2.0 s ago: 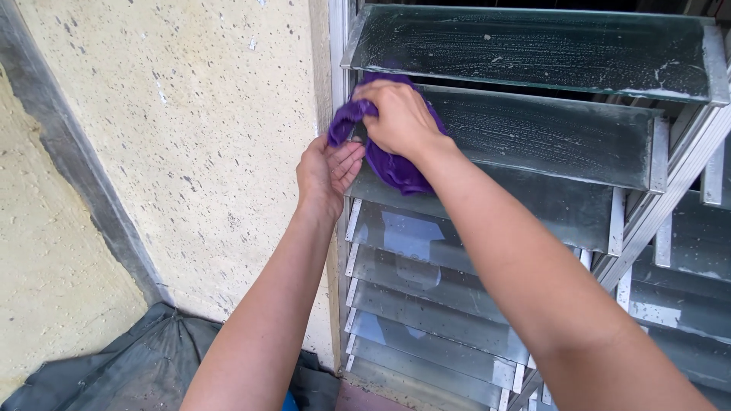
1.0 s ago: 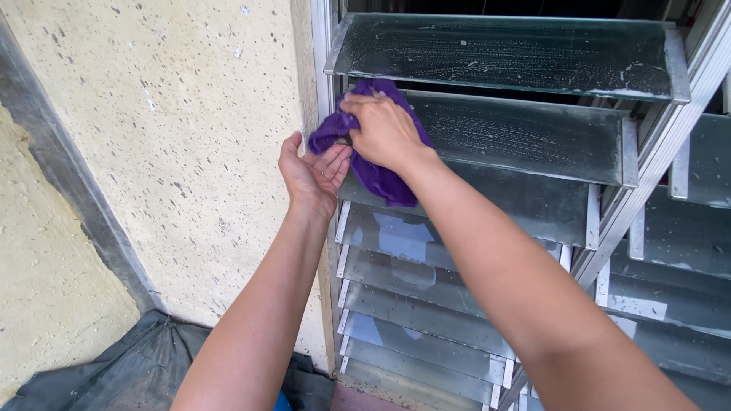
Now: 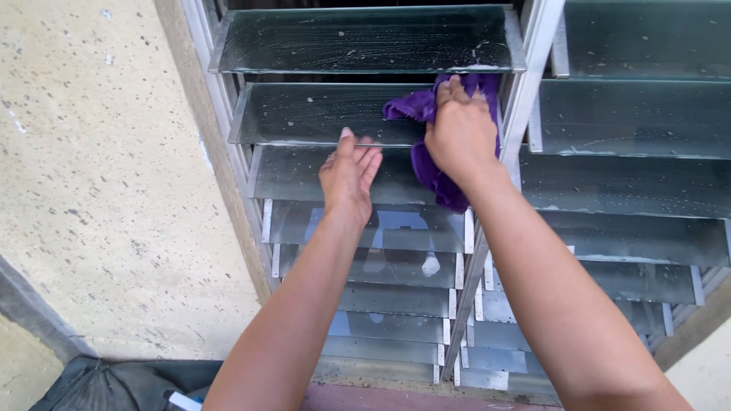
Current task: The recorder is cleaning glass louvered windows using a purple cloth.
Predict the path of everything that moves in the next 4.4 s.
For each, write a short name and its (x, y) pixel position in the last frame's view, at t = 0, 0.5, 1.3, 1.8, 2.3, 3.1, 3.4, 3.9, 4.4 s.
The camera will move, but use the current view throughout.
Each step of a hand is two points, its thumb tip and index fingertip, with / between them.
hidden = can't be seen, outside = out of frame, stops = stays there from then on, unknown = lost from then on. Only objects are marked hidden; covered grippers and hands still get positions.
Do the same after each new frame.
purple cloth: (445, 139) (458, 137) (466, 135) (463, 154) (461, 136) (303, 127) (287, 128) (276, 129) (305, 130)
left hand: (343, 130)/(353, 139) (371, 116)/(384, 123) (377, 114)/(388, 119) (377, 115)/(388, 122) (325, 122)/(349, 135) (206, 152)/(250, 149) (212, 140)/(248, 143) (191, 145)/(245, 141) (188, 142)/(244, 140)
right hand: (436, 121)/(444, 84) (445, 101)/(457, 77) (449, 104)/(461, 78) (451, 137)/(463, 97) (439, 109)/(450, 78) (266, 105)/(260, 84) (255, 97)/(244, 80) (246, 114)/(230, 96) (286, 100)/(280, 82)

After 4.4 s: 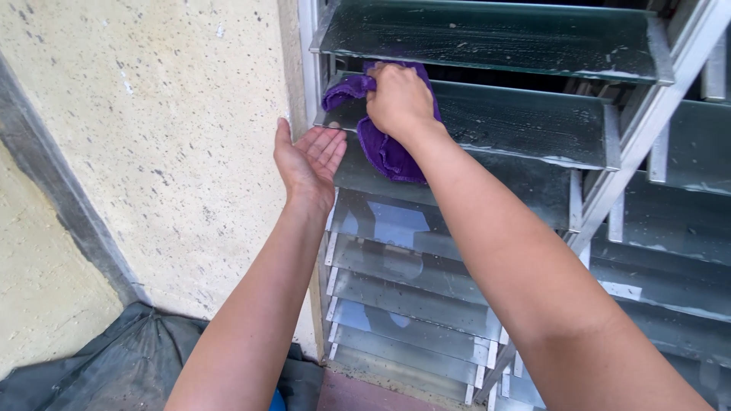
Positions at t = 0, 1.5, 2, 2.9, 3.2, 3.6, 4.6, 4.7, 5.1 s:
purple cloth: (386, 123) (545, 151) (548, 168) (475, 139) (391, 127) (355, 130) (505, 146) (524, 150) (535, 141)
left hand: (280, 119)/(325, 125) (462, 121)/(476, 133) (463, 122)/(473, 137) (351, 132)/(392, 144) (292, 133)/(327, 135) (268, 128)/(307, 126) (270, 124)/(299, 122) (288, 127)/(301, 125) (414, 128)/(427, 140)
right hand: (375, 92)/(371, 74) (544, 121)/(553, 104) (541, 155)/(556, 125) (453, 114)/(466, 83) (367, 101)/(367, 83) (338, 122)/(318, 106) (503, 122)/(501, 93) (515, 128)/(520, 96) (518, 169)/(531, 107)

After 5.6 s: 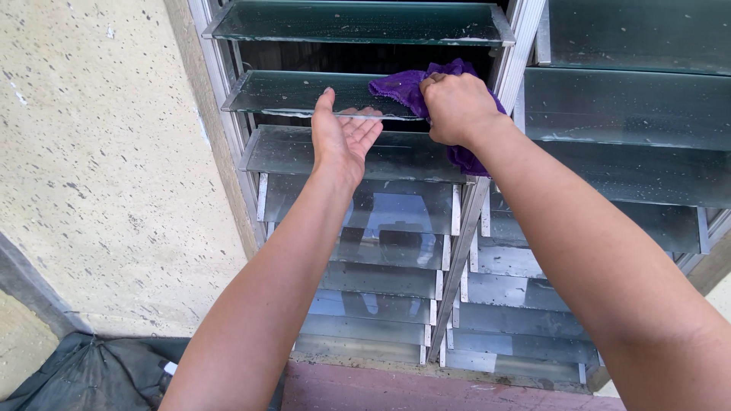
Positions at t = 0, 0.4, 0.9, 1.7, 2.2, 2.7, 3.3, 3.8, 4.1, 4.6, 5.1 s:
purple cloth: (443, 108) (451, 112) (459, 137) (467, 126) (460, 118) (470, 116) (369, 117) (292, 107) (279, 103) (360, 115) (451, 115)
left hand: (327, 88)/(357, 107) (319, 120)/(342, 128) (375, 118)/(396, 131) (375, 104)/(395, 109) (372, 104)/(390, 108) (374, 103)/(394, 108) (248, 124)/(277, 128) (207, 111)/(230, 120) (212, 109)/(231, 115) (216, 110)/(231, 113) (226, 109)/(258, 120)
right hand: (441, 124)/(432, 92) (447, 125)/(440, 94) (436, 115)/(457, 106) (440, 107)/(459, 101) (440, 90)/(458, 89) (440, 88)/(457, 87) (327, 90)/(352, 87) (240, 92)/(261, 71) (231, 87)/(245, 65) (327, 95)/(334, 72) (414, 89)/(431, 84)

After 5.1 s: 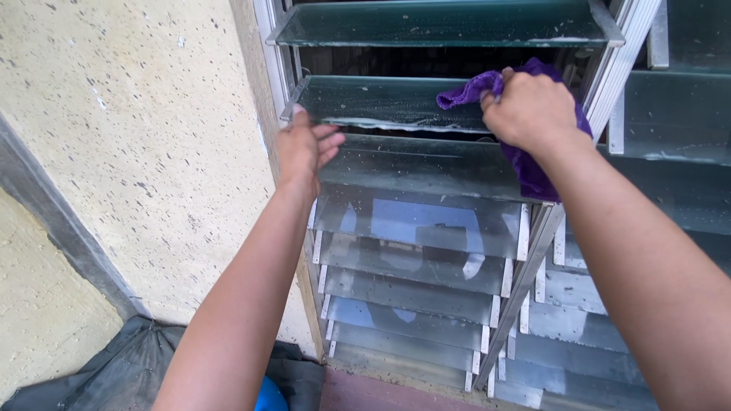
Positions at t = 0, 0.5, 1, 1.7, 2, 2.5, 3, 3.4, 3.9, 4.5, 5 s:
purple cloth: (525, 123) (432, 106) (402, 110) (530, 133) (542, 127) (555, 131) (553, 176) (527, 190) (524, 197) (426, 177) (373, 167)
left hand: (296, 108)/(323, 119) (328, 103)/(359, 130) (328, 100)/(353, 125) (319, 99)/(346, 123) (357, 100)/(389, 132) (452, 104)/(474, 133) (438, 135)/(457, 176) (416, 164)/(439, 199) (412, 164)/(434, 187) (325, 178)/(367, 198) (328, 180)/(362, 200)
right hand: (487, 95)/(506, 89) (367, 75)/(406, 85) (372, 85)/(387, 76) (504, 108)/(530, 85) (518, 85)/(536, 92) (532, 107)/(541, 101) (527, 204)/(521, 163) (509, 163)/(511, 154) (507, 174)/(513, 155) (400, 156)/(407, 145) (346, 148)/(357, 126)

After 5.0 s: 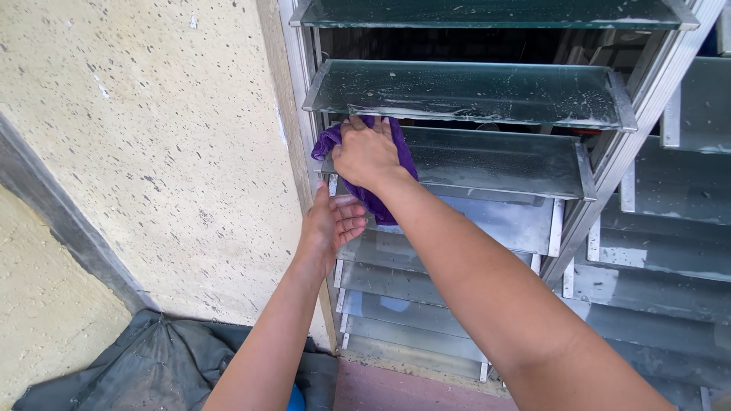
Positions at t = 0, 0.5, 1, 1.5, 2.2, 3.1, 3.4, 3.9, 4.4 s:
purple cloth: (368, 166) (466, 171) (532, 175) (534, 181) (540, 180) (561, 185) (551, 188) (407, 174) (396, 176)
left hand: (321, 181)/(358, 200) (392, 182)/(414, 199) (462, 157)/(476, 172) (465, 160)/(467, 132) (415, 170)/(438, 132) (433, 167)/(455, 137) (424, 181)/(448, 135) (332, 207)/(333, 159) (320, 192)/(324, 156)
right hand: (339, 147)/(349, 123) (447, 141)/(460, 131) (515, 157)/(539, 132) (510, 158)/(531, 129) (513, 151)/(522, 132) (535, 158)/(541, 148) (522, 161)/(531, 151) (369, 154)/(385, 146) (363, 166)/(351, 149)

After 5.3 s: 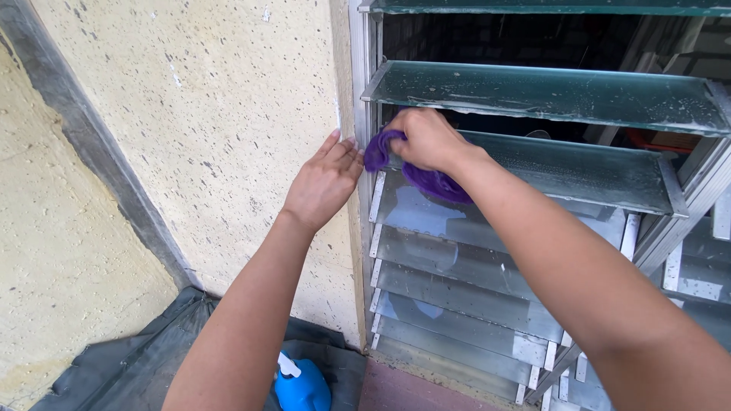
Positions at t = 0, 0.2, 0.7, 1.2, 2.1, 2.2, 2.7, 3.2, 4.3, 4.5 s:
purple cloth: (420, 162) (420, 155) (419, 168) (427, 166) (560, 182) (583, 185) (586, 178) (574, 177) (580, 191) (568, 188)
left hand: (348, 174)/(358, 153) (349, 172)/(360, 153) (354, 169)/(361, 155) (352, 167)/(356, 160) (366, 164)/(363, 138) (386, 165)/(393, 125) (501, 162)/(513, 132) (494, 157)/(502, 137) (463, 160)/(486, 129) (432, 178)/(449, 137)
right hand: (392, 149)/(383, 136) (394, 132)/(392, 124) (393, 158)/(379, 143) (392, 151)/(382, 141) (544, 148)/(551, 146) (569, 154)/(574, 148) (571, 138)/(577, 138) (560, 139)/(571, 135) (560, 159)/(566, 156) (545, 155)/(551, 154)

